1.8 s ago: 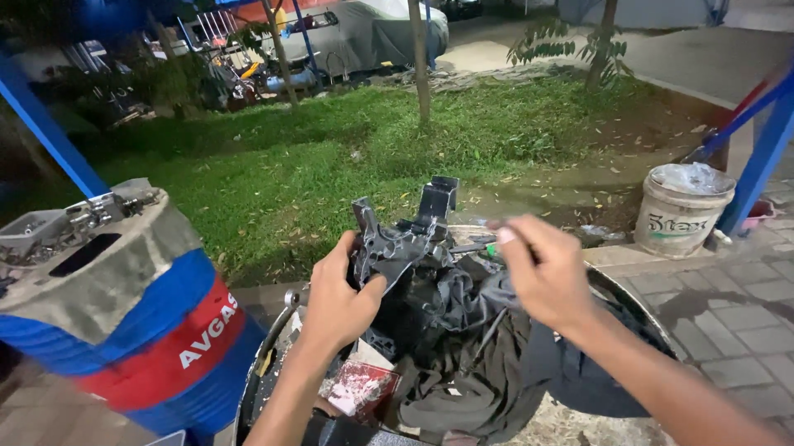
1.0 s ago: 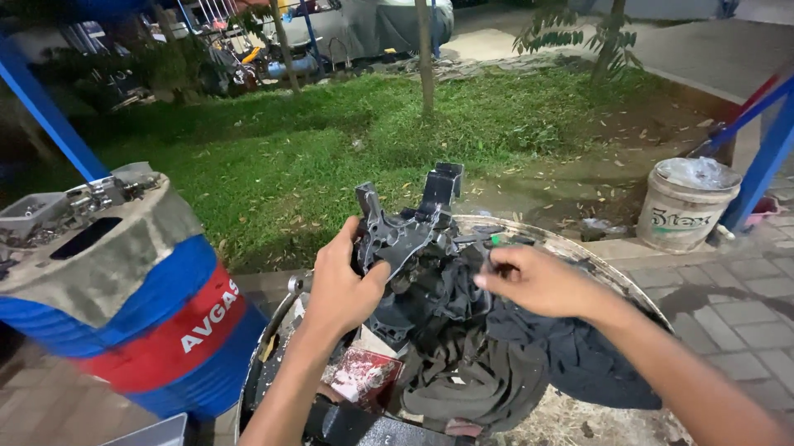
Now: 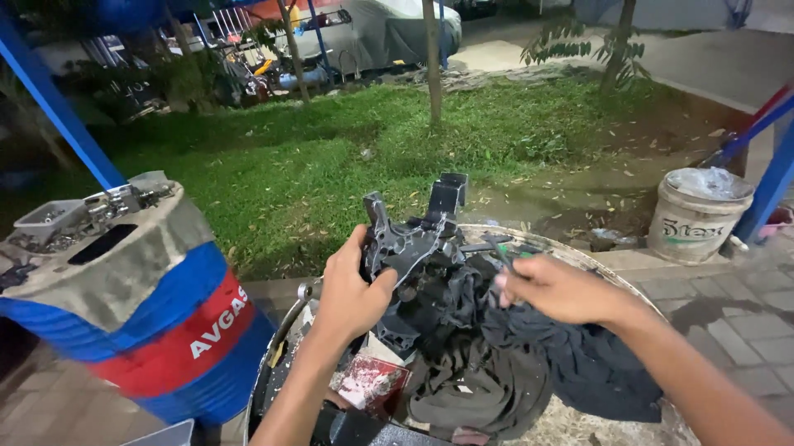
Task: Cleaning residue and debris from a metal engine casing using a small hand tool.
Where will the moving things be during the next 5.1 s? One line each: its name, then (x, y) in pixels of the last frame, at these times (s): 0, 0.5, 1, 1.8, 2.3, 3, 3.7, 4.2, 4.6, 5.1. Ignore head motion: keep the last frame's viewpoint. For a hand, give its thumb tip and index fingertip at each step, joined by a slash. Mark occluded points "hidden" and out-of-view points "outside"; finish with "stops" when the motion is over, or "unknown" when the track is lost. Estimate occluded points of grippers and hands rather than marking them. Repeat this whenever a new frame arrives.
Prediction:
thin metal hand tool: (507, 266) (490, 278) (482, 271) (489, 266) (493, 263) (490, 269) (503, 271) (497, 266) (494, 268) (492, 273)
left hand: (388, 275)/(358, 230) (387, 275)/(358, 229) (387, 273)/(358, 228) (390, 274)/(384, 238) (390, 274)/(381, 237) (385, 275)/(366, 229) (366, 272)/(367, 236) (368, 271)/(363, 231) (371, 271)/(361, 232) (374, 271)/(354, 229)
right hand: (503, 282)/(513, 306) (507, 287)/(496, 284) (497, 281)/(477, 276) (502, 276)/(485, 273) (492, 281)/(482, 277) (501, 277)/(499, 293) (509, 279)/(530, 283) (512, 290)/(509, 282) (509, 285)/(514, 272) (500, 284)/(502, 290)

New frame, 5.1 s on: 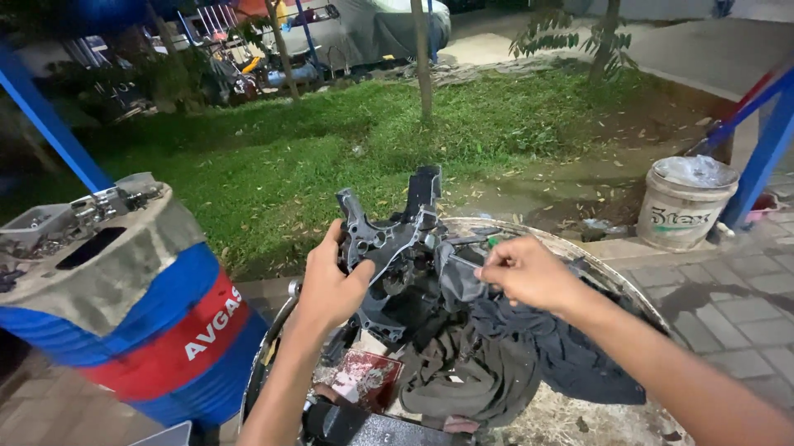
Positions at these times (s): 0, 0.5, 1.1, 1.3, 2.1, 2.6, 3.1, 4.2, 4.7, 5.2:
black metal engine casing: (392, 256) (393, 254) (410, 258) (409, 258) (418, 258) (405, 258) (405, 261) (408, 259) (409, 259) (418, 260)
thin metal hand tool: (478, 266) (466, 260) (480, 253) (474, 263) (477, 274) (485, 243) (490, 247) (454, 388) (455, 337) (456, 295)
dark blue-grey cloth: (556, 334) (556, 334) (556, 334) (556, 334) (556, 334) (556, 333) (554, 328) (574, 314) stops
left hand: (359, 269)/(339, 227) (367, 269)/(341, 225) (372, 277)/(365, 243) (374, 276)/(366, 240) (373, 275)/(362, 236) (374, 271)/(362, 231) (371, 274)/(359, 233) (382, 275)/(355, 225) (381, 276)/(356, 227) (389, 283)/(381, 246)
right hand: (486, 277)/(488, 282) (479, 268)/(483, 267) (481, 273)/(487, 286) (481, 277)/(493, 285) (481, 276)/(488, 297) (469, 276)/(478, 261) (480, 283)/(477, 273) (476, 379)/(464, 376) (464, 331)/(464, 328) (446, 300)/(454, 314)

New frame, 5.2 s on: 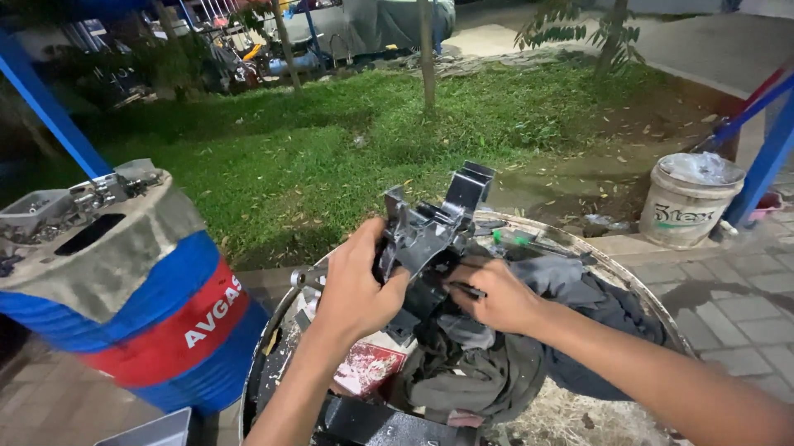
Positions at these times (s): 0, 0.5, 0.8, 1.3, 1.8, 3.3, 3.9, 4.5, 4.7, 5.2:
black metal engine casing: (426, 250) (421, 249) (414, 249) (414, 249) (412, 248) (406, 247) (407, 251) (412, 251) (400, 252) (415, 249)
thin metal hand tool: (462, 287) (463, 285) (467, 287) (471, 285) (456, 294) (454, 312) (427, 314) (436, 300) (465, 273) (458, 269)
left hand: (395, 273)/(388, 236) (394, 271)/(390, 239) (385, 261)/(377, 219) (380, 262)/(365, 220) (386, 256)/(364, 219) (410, 239)/(394, 236) (411, 247)/(357, 214) (406, 249)/(392, 239) (371, 247)/(374, 241) (404, 249)/(397, 234)
right hand: (452, 292)/(459, 306) (444, 281)/(446, 297) (451, 287)/(449, 301) (451, 278)/(455, 277) (452, 296)/(456, 300) (427, 306)/(429, 298) (415, 311)/(421, 313) (422, 304)/(425, 304) (446, 274)/(443, 274) (447, 269)/(446, 275)

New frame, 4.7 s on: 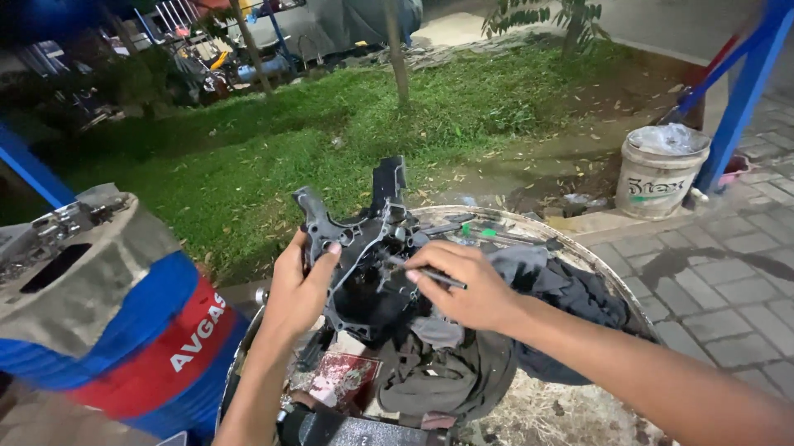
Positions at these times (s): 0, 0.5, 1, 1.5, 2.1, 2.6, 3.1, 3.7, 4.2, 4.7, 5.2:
black metal engine casing: (363, 259) (374, 256) (374, 256) (377, 261) (389, 257) (394, 264) (391, 260) (386, 258) (388, 259) (388, 258) (378, 256)
thin metal hand tool: (429, 274) (424, 270) (437, 267) (467, 258) (454, 280) (444, 306) (438, 321) (386, 332) (388, 319) (393, 305) (438, 304)
left hand: (332, 257)/(337, 250) (361, 258)/(356, 242) (343, 267)/(353, 241) (339, 284)/(360, 248) (352, 294)/(372, 267) (367, 297)/(384, 241) (359, 268)/(381, 238) (339, 257)/(341, 224) (340, 257)/(344, 228) (335, 254)/(350, 235) (358, 255)/(362, 241)
right hand: (410, 276)/(407, 277) (413, 271)/(413, 277) (422, 259)/(416, 271) (441, 252)/(440, 253) (435, 273)/(442, 280) (412, 295)/(427, 311) (405, 318)/(416, 327) (380, 353)/(395, 347) (383, 338)/(406, 335) (395, 322)/(409, 321) (412, 304)/(416, 311)

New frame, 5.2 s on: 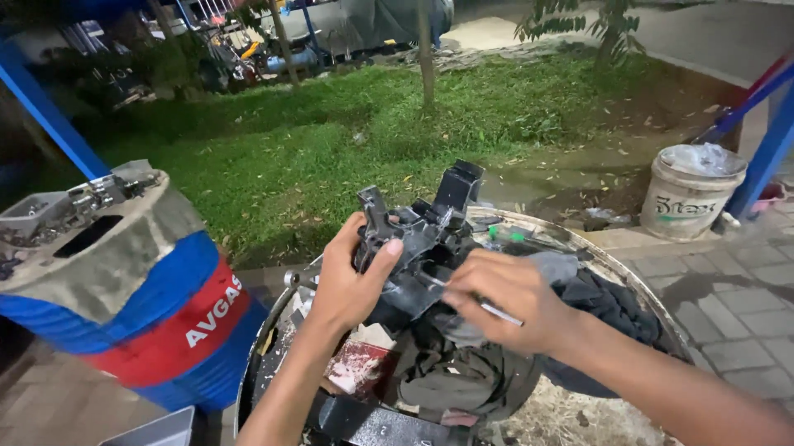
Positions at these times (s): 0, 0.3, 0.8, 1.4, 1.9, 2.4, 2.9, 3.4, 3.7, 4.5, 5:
black metal engine casing: (413, 248) (400, 249) (406, 248) (400, 253) (399, 255) (401, 252) (397, 250) (396, 253) (403, 255) stops
thin metal hand tool: (473, 300) (465, 291) (453, 307) (459, 278) (460, 289) (472, 273) (465, 258) (448, 298) (466, 276) (456, 282) (448, 279)
left hand: (395, 244)/(398, 231) (376, 244)/(376, 238) (388, 242)/(389, 243) (386, 236)/(371, 214) (399, 230)/(385, 223) (391, 229)/(376, 216) (404, 272)/(361, 199) (372, 261)/(359, 192) (363, 265)/(360, 190) stops
right hand: (447, 297)/(449, 305) (447, 288)/(453, 292) (443, 311)/(445, 313) (453, 291)/(454, 295) (452, 303)/(445, 304) (456, 277)/(449, 277) (456, 260)/(450, 260) (465, 307)/(447, 304) (482, 289)/(479, 292) (468, 290)/(450, 284) (462, 295)/(447, 293)

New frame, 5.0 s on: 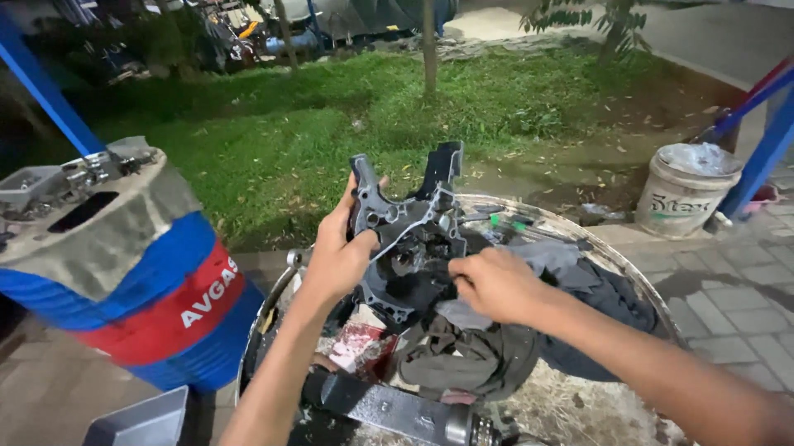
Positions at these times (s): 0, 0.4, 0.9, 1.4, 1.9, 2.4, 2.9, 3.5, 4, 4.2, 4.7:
thin metal hand tool: (449, 266) (456, 260) (455, 262) (456, 258) (450, 256) (457, 256) (449, 257) (471, 260) (477, 257) (479, 262) (463, 269)
left hand: (368, 254)/(365, 177) (371, 250)/(361, 169) (371, 244)/(361, 168) (374, 245)/(369, 177) (371, 244)/(364, 174) (375, 246)/(366, 179) (369, 239)/(360, 173) (365, 245)/(366, 187) (377, 239)/(357, 201) stops
right hand: (463, 283)/(447, 281) (475, 283)/(467, 280) (473, 284)/(470, 281) (470, 272)/(466, 268) (471, 274)/(462, 273) (470, 272)/(465, 270) (470, 275)/(464, 273) (478, 272)/(469, 266) (468, 264)/(456, 264) (467, 266)/(458, 269) (461, 269)/(462, 276)

